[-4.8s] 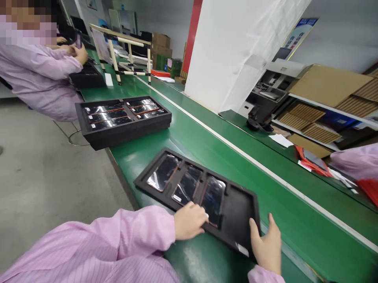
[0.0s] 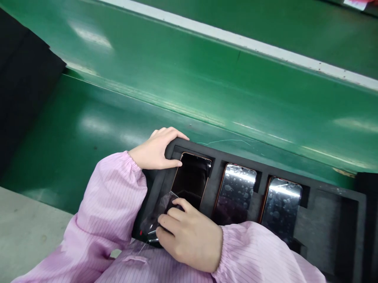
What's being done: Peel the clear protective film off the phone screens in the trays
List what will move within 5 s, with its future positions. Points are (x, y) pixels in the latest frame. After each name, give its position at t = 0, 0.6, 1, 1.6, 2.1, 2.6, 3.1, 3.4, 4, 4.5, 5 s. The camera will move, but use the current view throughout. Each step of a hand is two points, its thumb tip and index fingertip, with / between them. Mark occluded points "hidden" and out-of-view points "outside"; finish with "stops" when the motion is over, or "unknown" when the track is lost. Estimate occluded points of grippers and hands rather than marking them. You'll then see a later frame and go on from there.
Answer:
clear screen film with label: (162, 216) (184, 193) (181, 191) (169, 188) (164, 188) stops
clear screen film with label: (235, 198) (235, 198) (235, 198) (235, 198) (235, 198) (235, 198) (235, 198) (209, 197) (222, 206) (196, 198) (202, 208)
left hand: (182, 163)/(187, 142) (176, 158)/(187, 141) (180, 170)/(186, 141) (178, 169)/(186, 141) (177, 164)/(188, 141) (156, 149)/(167, 134) stops
right hand: (160, 230)/(164, 234) (199, 177)/(193, 174) (194, 171)/(184, 162) (197, 164)/(192, 157) (241, 174)/(236, 171) (222, 178)/(228, 166) (210, 171)/(212, 162) (229, 179)/(226, 183) (240, 177)/(245, 184) (205, 214)/(185, 209) (212, 211)/(200, 188)

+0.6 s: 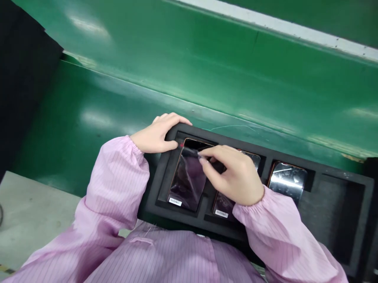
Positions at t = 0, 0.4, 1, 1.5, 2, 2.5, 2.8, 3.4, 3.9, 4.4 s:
clear screen film with label: (188, 177) (184, 175) (173, 172) (168, 172) stops
clear screen film with label: (232, 191) (232, 191) (232, 191) (232, 191) (232, 191) (232, 191) (213, 191) (226, 196) (201, 186) (210, 194)
left hand: (179, 144)/(190, 127) (183, 155)/(189, 127) (181, 155)/(189, 127) (181, 150)/(191, 127) (159, 136)/(169, 120) stops
right hand: (202, 160)/(196, 157) (197, 154)/(187, 146) (201, 147)/(195, 141) (246, 157)/(240, 155) (225, 163)/(232, 151) (214, 157)/(215, 148) (233, 162)/(230, 166) (244, 160)/(249, 167) (208, 195)/(189, 191) (216, 191)/(203, 169)

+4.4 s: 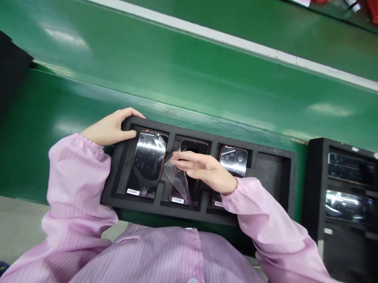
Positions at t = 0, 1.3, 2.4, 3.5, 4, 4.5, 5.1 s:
right hand: (186, 174)/(174, 156) (227, 142)/(221, 130) (229, 160)/(228, 151) (226, 158)/(226, 157) (225, 158)/(226, 149) (227, 157)/(225, 153) (224, 156)/(224, 149)

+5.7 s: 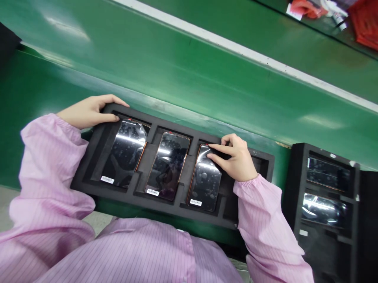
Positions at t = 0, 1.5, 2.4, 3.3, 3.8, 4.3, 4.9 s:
clear screen film with label: (206, 178) (220, 185) (203, 185) (196, 177) (203, 180) (205, 177) (206, 173)
left hand: (121, 118)/(128, 107) (123, 117)/(127, 108) (123, 116)/(126, 110) (121, 115)/(120, 111) unknown
right hand: (209, 152)/(208, 148) (233, 159)/(236, 164) (210, 164)/(200, 149) (200, 174)/(183, 163) (211, 160)/(199, 154) (214, 159)/(206, 153) (192, 171)/(206, 147)

